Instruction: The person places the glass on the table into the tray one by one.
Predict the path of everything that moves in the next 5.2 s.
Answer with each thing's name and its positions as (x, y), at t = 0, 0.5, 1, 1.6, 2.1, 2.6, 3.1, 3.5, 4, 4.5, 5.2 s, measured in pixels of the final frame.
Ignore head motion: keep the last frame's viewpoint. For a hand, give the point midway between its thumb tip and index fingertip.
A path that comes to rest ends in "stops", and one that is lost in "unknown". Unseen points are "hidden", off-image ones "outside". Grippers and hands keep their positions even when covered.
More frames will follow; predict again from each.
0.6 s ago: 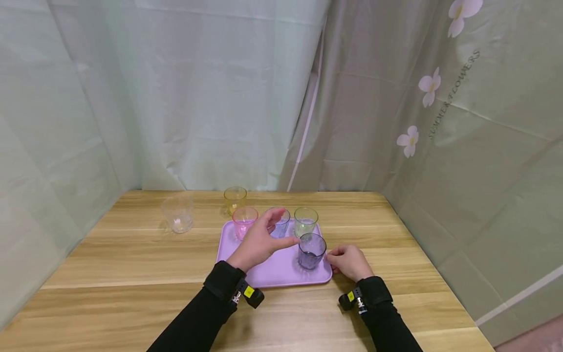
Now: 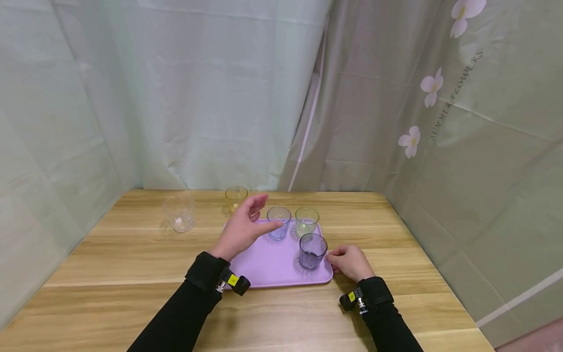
left hand: (264, 210) (245, 202) (227, 202) (200, 207) (177, 204) (164, 199) (160, 202) (160, 205) (165, 207) stops

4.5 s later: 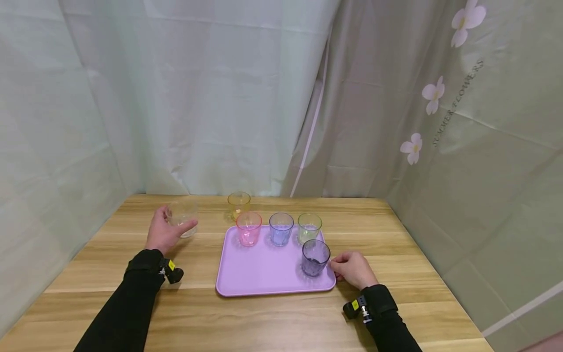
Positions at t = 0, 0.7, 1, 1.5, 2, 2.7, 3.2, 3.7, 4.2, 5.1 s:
clear colorless glass: (183, 218) (183, 219) (184, 219) (184, 220) (183, 219) (183, 215) (185, 212) (188, 211) (194, 212) (208, 216)
left hand: (170, 214) (170, 215) (170, 214) (172, 215) (170, 213) (172, 213) (172, 209) (177, 206) (183, 207) (199, 210)

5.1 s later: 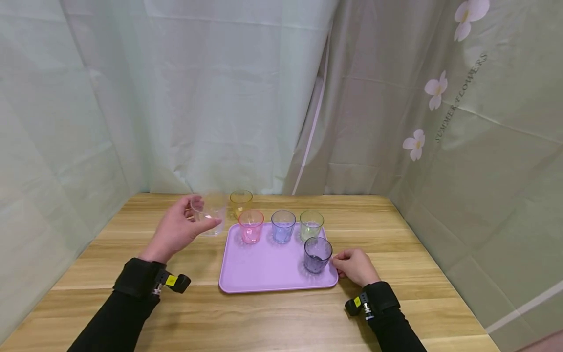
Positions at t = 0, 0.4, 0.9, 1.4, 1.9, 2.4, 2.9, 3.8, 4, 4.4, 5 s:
clear colorless glass: (209, 214) (217, 217) (227, 220) (238, 222) (249, 223) (258, 230) (267, 239) (279, 253) (281, 255) stops
left hand: (201, 209) (209, 211) (219, 215) (228, 217) (240, 220) (250, 227) (258, 236) (270, 251) (271, 252) stops

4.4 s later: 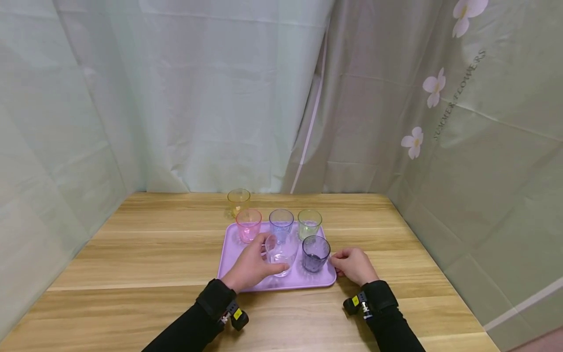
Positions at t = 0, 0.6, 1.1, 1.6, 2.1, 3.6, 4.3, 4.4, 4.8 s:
left hand: (272, 253) (272, 253) (271, 251) (269, 249) (263, 249) (235, 247) (215, 237) (212, 235) (206, 223)

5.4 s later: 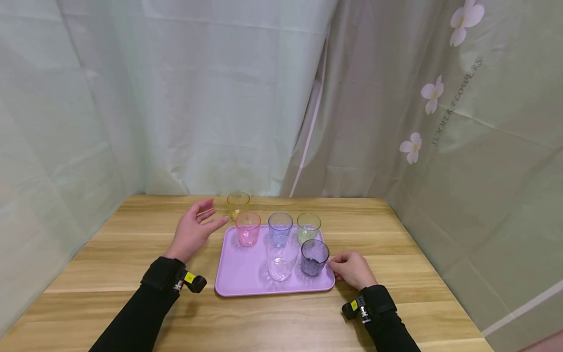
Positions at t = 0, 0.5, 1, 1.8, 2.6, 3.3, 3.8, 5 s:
yellow glass: (238, 205) (238, 205) (238, 205) (238, 205) (238, 205) (239, 204) (238, 205) (226, 204)
left hand: (209, 208) (212, 193) (212, 191) (213, 195) (222, 202) (226, 203) (226, 204) (213, 200)

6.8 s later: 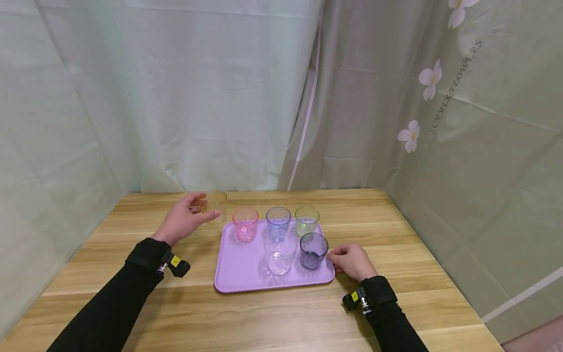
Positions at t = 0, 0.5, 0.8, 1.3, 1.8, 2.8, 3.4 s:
yellow glass: (214, 207) (214, 210) (213, 211) (213, 214) (216, 219) (220, 231) (228, 238)
left hand: (202, 202) (202, 205) (202, 207) (202, 209) (204, 215) (208, 229) (218, 235)

